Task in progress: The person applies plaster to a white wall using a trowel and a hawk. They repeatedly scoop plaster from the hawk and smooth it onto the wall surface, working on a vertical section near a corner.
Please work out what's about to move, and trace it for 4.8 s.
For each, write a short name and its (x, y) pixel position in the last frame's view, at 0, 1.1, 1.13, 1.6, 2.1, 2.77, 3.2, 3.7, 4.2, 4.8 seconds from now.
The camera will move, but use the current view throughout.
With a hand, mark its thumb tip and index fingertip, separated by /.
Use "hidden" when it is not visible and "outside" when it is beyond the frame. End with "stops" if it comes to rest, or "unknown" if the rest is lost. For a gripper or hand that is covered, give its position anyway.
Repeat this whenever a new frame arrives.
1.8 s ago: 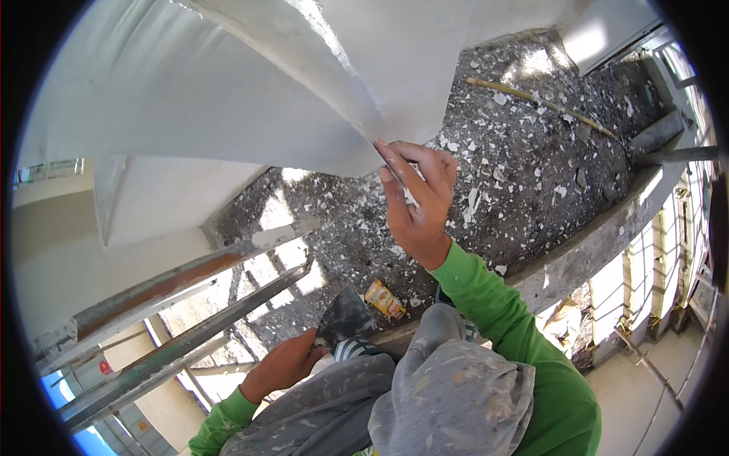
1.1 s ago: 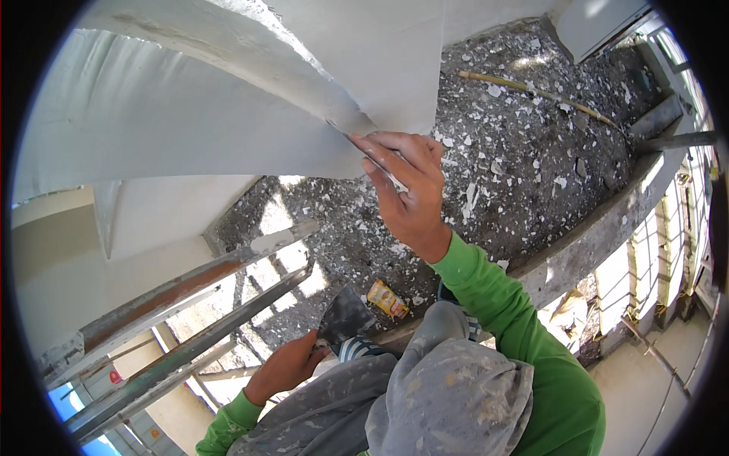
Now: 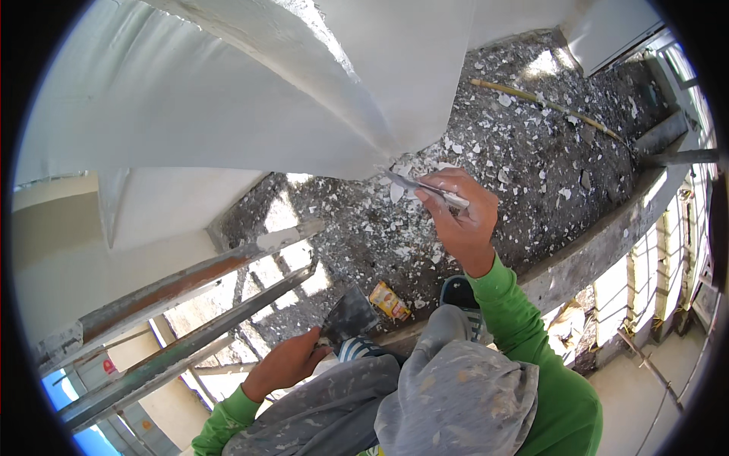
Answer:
small metal scraper with plaster-coated grip: (427, 189) (343, 292) (349, 298) (550, 293) (437, 209) (398, 175) (397, 175) (415, 178) (399, 170) (395, 169)
wide putty knife with black and yellow handle: (347, 318) (320, 299) (322, 299) (340, 312) (336, 309) (336, 306) (340, 307) stops
left hand: (330, 354)/(318, 341) (326, 338)/(329, 320) (327, 340)/(330, 321) (329, 347)/(329, 328) (329, 345)/(325, 326) (326, 349)/(324, 331) (329, 348)/(327, 331) (328, 347)/(325, 331) (331, 346)/(324, 336) (331, 346)/(328, 330)
right hand: (419, 195)/(426, 176) (373, 301)/(348, 291) (375, 296)/(352, 284) (535, 276)/(523, 275) (439, 207)/(439, 205) (404, 188)/(400, 169) (404, 187)/(401, 169) (418, 186)/(415, 171) (405, 182)/(399, 167) (401, 180)/(397, 165)

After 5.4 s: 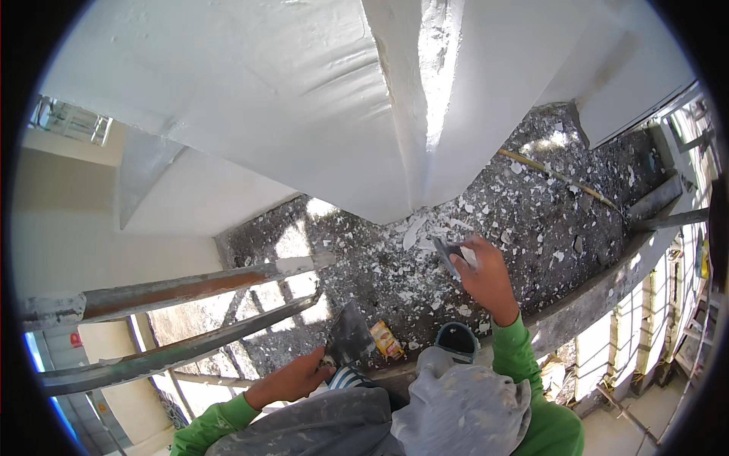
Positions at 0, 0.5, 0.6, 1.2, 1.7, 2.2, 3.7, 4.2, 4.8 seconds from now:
small metal scraper with plaster-coated grip: (452, 255) (456, 340) (448, 317) (479, 98) (465, 96) (464, 105) (457, 99) (456, 117) (499, 233)
left hand: (334, 370)/(325, 363) (337, 369)/(327, 361) (337, 368)/(328, 361) (334, 372)/(335, 354) (343, 367)/(341, 350) (342, 367)/(341, 347) (336, 371)/(329, 362) (340, 368)/(335, 355) (339, 368)/(341, 348)
right hand: (462, 257)/(462, 245) (468, 351)/(461, 341) (456, 312)/(458, 300) (501, 100)/(525, 87) (491, 91)/(511, 72) (498, 108)/(512, 95) (481, 96)/(503, 89) (478, 121)/(497, 100) (510, 236)/(522, 219)

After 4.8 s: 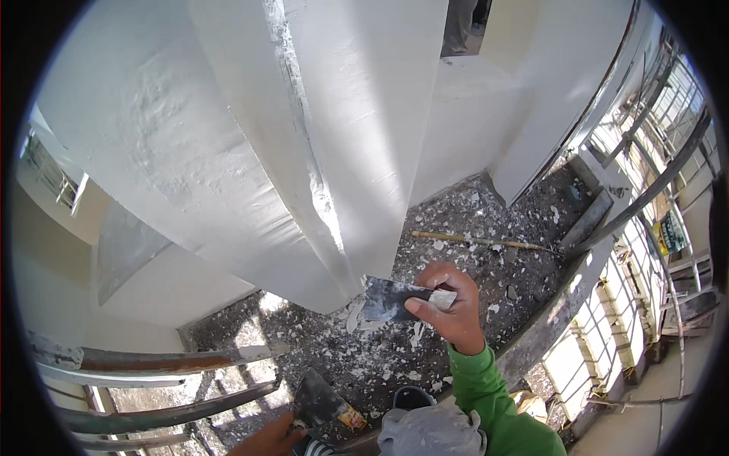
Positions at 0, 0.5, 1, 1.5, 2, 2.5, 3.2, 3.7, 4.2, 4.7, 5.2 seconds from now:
small metal scraper with plaster-coated grip: (401, 300) (486, 364) (543, 402) (491, 366) (473, 323) hidden hidden hidden hidden hidden hidden
wide putty knife with black and yellow handle: (317, 402) (327, 369) (336, 365) (309, 371) (233, 378) (241, 375) (281, 381) (279, 398) (278, 392) (264, 391) (273, 390)
left hand: (306, 432)/(305, 417) (304, 405)/(303, 389) (303, 400)/(310, 385) (274, 410)/(268, 392) (227, 445)/(226, 416) (250, 453)/(243, 427) (276, 438)/(254, 425) (261, 449)/(253, 436) (261, 440)/(255, 422) (254, 444)/(248, 423) (262, 439)/(253, 428)
right hand: (410, 300)/(417, 286) (466, 404)/(452, 389) (529, 415)/(522, 406) (479, 370)/(491, 346) (480, 336)/(483, 315) unknown

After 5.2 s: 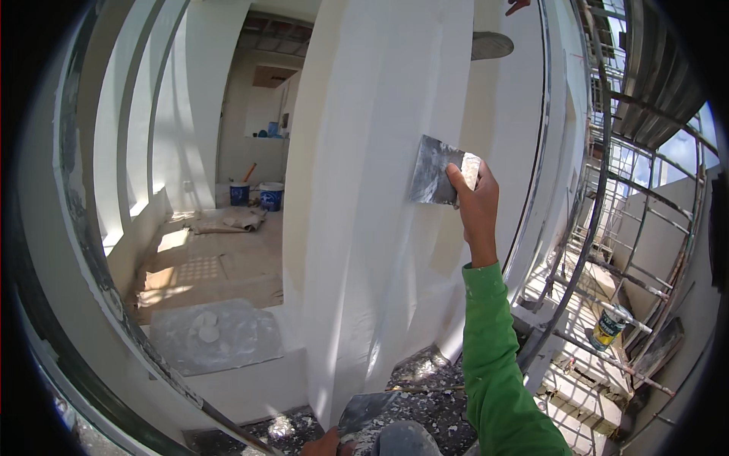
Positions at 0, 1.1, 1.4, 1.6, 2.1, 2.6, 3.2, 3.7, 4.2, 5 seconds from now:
small metal scraper with plaster-coated grip: (442, 172) (480, 144) (455, 160) (446, 164) (442, 154) (456, 142) (498, 6) outside (475, 4) (473, 36)
left hand: (351, 446)/(341, 445) (353, 442)/(344, 442) (354, 442)/(346, 441) (353, 446)/(346, 440) (349, 447)/(343, 439) (350, 444)/(344, 437) (356, 443)/(347, 429) (350, 441)/(339, 428) (348, 440)/(340, 430) (349, 444)/(340, 435)
right hand: (453, 166)/(458, 169) (486, 141)/(494, 148) (466, 147)/(468, 152) (456, 150)/(460, 155) (455, 141)/(458, 139) (470, 122)/(473, 126) (488, 11)/(492, 17) outside/(481, 13) (461, 9)/(472, 17) (460, 44)/(473, 59)

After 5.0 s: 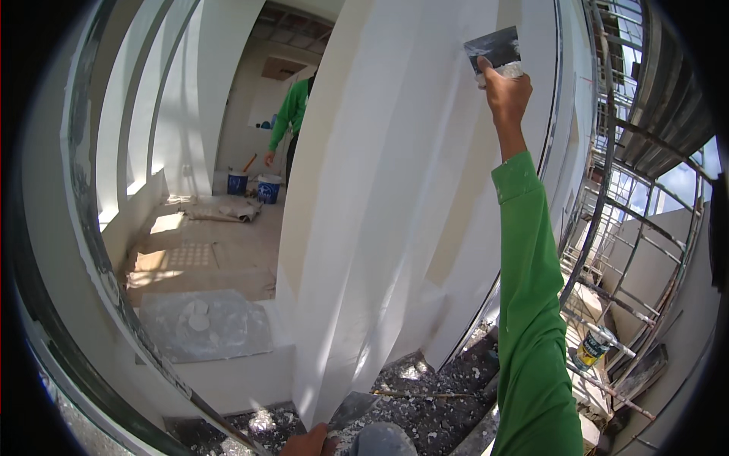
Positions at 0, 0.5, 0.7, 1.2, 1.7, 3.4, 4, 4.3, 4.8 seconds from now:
small metal scraper with plaster-coated grip: (494, 55) (493, 78) (492, 88) (494, 108) (493, 277) (425, 432) outside (433, 437) (451, 414)
wide putty knife with black and yellow handle: (352, 409) (358, 414) (355, 413) (367, 416) (357, 419) (381, 409) (371, 405) (402, 403) (405, 402)
left hand: (336, 443)/(327, 434) (340, 447)/(330, 437) (339, 448)/(329, 439) (352, 451)/(343, 437) (338, 452)/(328, 438) (382, 434)/(381, 426) (376, 434)/(372, 432) (405, 429)/(402, 426) (406, 440)/(386, 445)
right hand: (481, 61)/(491, 77) (479, 82)/(488, 94) (477, 92)/(484, 104) (476, 111)/(490, 126) (473, 287)/(478, 286) (430, 434)/(432, 435) (467, 454)/(459, 448) (445, 438)/(442, 433) (451, 412)/(453, 407)

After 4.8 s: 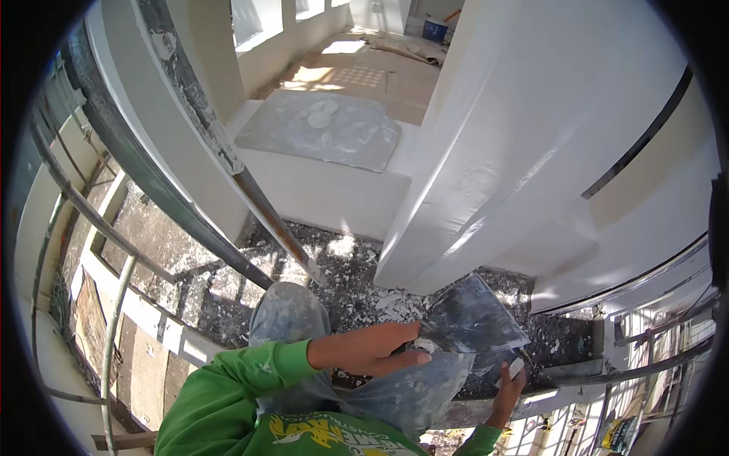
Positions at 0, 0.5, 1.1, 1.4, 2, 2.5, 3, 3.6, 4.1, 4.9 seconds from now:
small metal scraper with plaster-coated grip: (502, 368) (433, 328) (405, 346) (387, 344) (392, 332) (397, 330) (420, 322) (414, 313) (398, 294) (418, 317)
wide putty knife with black and yellow handle: (470, 319) (315, 237) (320, 200) (313, 193) (316, 203) (282, 205) (272, 200) (302, 212) (315, 224) (296, 216)
left hand: (426, 363)/(407, 350) (325, 288)/(327, 257) (331, 252)/(332, 246) (321, 248)/(323, 252) (322, 265)/(329, 263) (292, 268)/(295, 252) (279, 265)/(278, 237) (310, 277)/(311, 260) (320, 288)/(321, 268) (302, 289)/(299, 259)
right hand: (504, 366)/(511, 362) (433, 336)/(450, 330) (405, 351)/(415, 344) (396, 358)/(407, 349) (401, 346)/(409, 336) (398, 336)/(408, 325) (424, 330)/(438, 323) (414, 319)/(420, 318) (393, 304)/(397, 297) (414, 322)/(417, 322)

